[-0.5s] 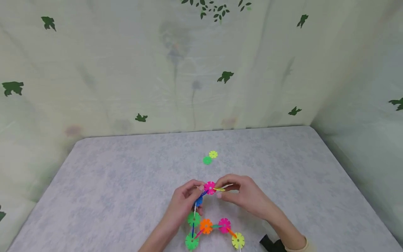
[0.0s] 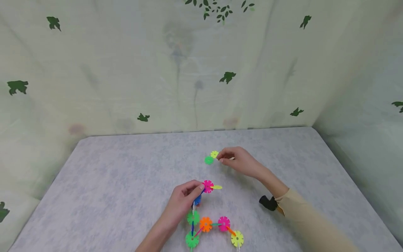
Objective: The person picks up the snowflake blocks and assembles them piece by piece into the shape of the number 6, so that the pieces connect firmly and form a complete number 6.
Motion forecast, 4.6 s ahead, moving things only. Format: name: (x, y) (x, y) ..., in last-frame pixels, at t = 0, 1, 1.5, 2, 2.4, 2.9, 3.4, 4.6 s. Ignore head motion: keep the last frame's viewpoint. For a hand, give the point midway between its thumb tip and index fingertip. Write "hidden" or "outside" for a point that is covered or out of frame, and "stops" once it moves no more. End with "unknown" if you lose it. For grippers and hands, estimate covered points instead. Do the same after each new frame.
multicolored snowflake block assembly: (206, 224) (206, 216) (207, 216) (208, 217) (206, 217) stops
yellow snowflake block: (215, 154) (221, 160) (222, 169) (221, 175) (218, 180) (213, 172) stops
green snowflake block: (209, 160) (209, 160) (209, 160) (209, 160) (209, 160) (209, 160) (209, 162) (226, 171)
left hand: (200, 187) (195, 176) (199, 178) (201, 179) (199, 180) (193, 178) (193, 177) (201, 177)
right hand: (213, 160) (213, 159) (216, 168) (217, 175) (214, 176) (204, 159) (203, 162) (223, 173)

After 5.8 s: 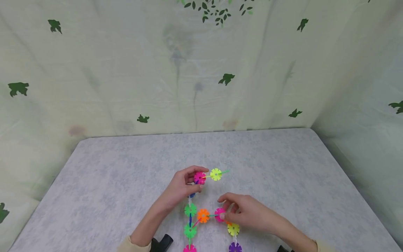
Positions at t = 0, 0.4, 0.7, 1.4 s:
multicolored snowflake block assembly: (203, 216) (202, 216) (199, 206) (196, 184)
yellow snowflake block: (216, 174) (212, 176) (211, 171) (206, 154)
green snowflake block: (225, 172) (221, 174) (220, 170) (213, 153)
left hand: (200, 179) (195, 179) (192, 173) (190, 157)
right hand: (214, 210) (213, 219) (211, 205) (208, 185)

